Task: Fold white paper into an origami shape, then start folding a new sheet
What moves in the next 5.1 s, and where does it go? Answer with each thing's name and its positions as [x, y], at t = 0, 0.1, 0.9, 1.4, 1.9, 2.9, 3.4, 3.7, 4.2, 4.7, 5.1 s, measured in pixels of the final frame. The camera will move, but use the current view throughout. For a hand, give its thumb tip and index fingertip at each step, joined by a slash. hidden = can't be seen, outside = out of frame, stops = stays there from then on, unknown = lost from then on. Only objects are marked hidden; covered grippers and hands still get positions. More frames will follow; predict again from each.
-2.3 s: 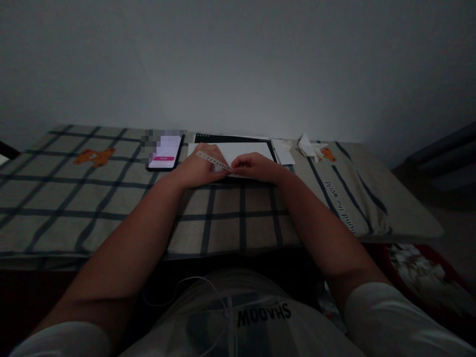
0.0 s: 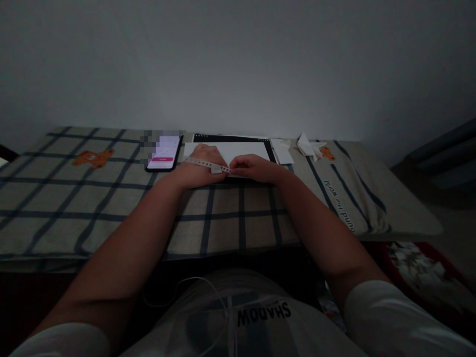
perforated paper strip: [220, 168] [220, 166] [225, 171] [224, 171] [223, 172] [232, 185] [225, 185] [221, 185] [226, 186] [225, 186] [229, 186]

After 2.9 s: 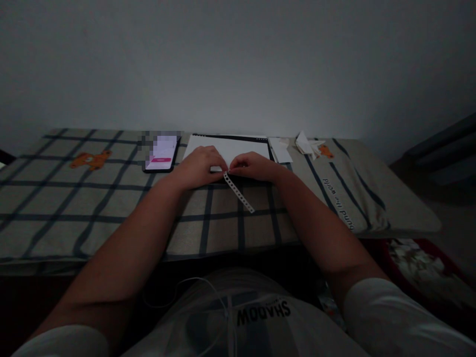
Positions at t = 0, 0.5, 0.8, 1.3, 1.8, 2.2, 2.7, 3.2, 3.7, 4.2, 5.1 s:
perforated paper strip: [231, 184] [224, 185] [219, 185] [224, 186] [223, 186] [228, 186] [229, 184] [227, 186] [229, 187] [228, 189] [224, 190]

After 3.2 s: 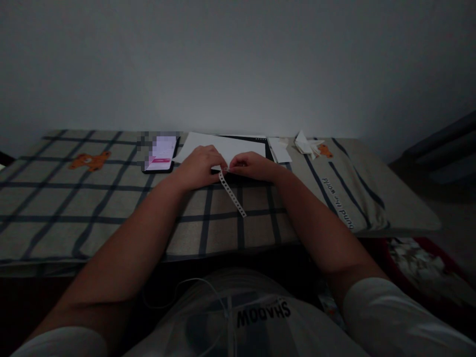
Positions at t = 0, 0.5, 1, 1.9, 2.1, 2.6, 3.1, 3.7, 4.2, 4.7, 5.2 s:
perforated paper strip: [227, 186] [229, 188] [227, 189] [224, 190] [225, 190] [225, 190] [224, 191] [216, 191] stops

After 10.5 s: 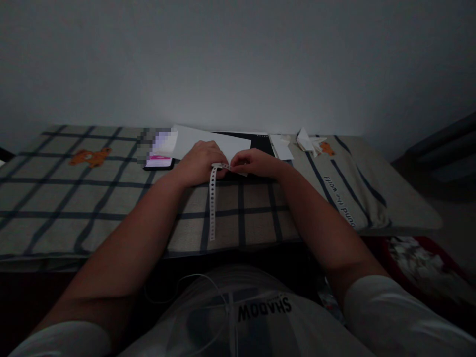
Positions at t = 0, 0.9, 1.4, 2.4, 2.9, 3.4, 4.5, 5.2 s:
perforated paper strip: [212, 194] [214, 194] [219, 190] [212, 203] [210, 203] [209, 211] [214, 207] [217, 208]

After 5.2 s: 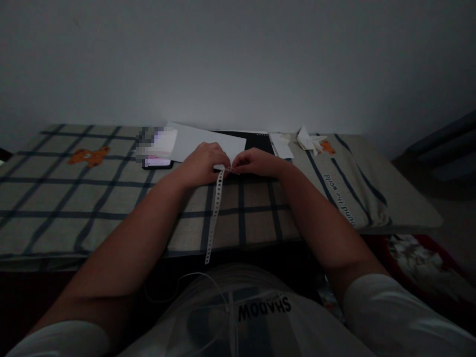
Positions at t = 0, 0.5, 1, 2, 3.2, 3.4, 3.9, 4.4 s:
white paper sheet: [205, 145] [204, 145] [203, 145] [205, 152] [224, 151] stops
perforated paper strip: [216, 207] [222, 209] [212, 208] [248, 162] [236, 135] [228, 125] [220, 136] [216, 137]
left hand: [227, 173]/[229, 170] [228, 173]/[229, 170] [226, 172]/[227, 169] [243, 170]/[243, 169] [243, 131]/[245, 133] [229, 125]/[228, 123] [212, 115]/[207, 118] [206, 114]/[202, 120]
right hand: [233, 173]/[233, 174] [233, 172]/[233, 174] [234, 172]/[233, 173] [247, 135]/[247, 136] [248, 132]/[248, 136] [238, 143]/[237, 146] [233, 154]/[232, 158] [232, 158]/[232, 162]

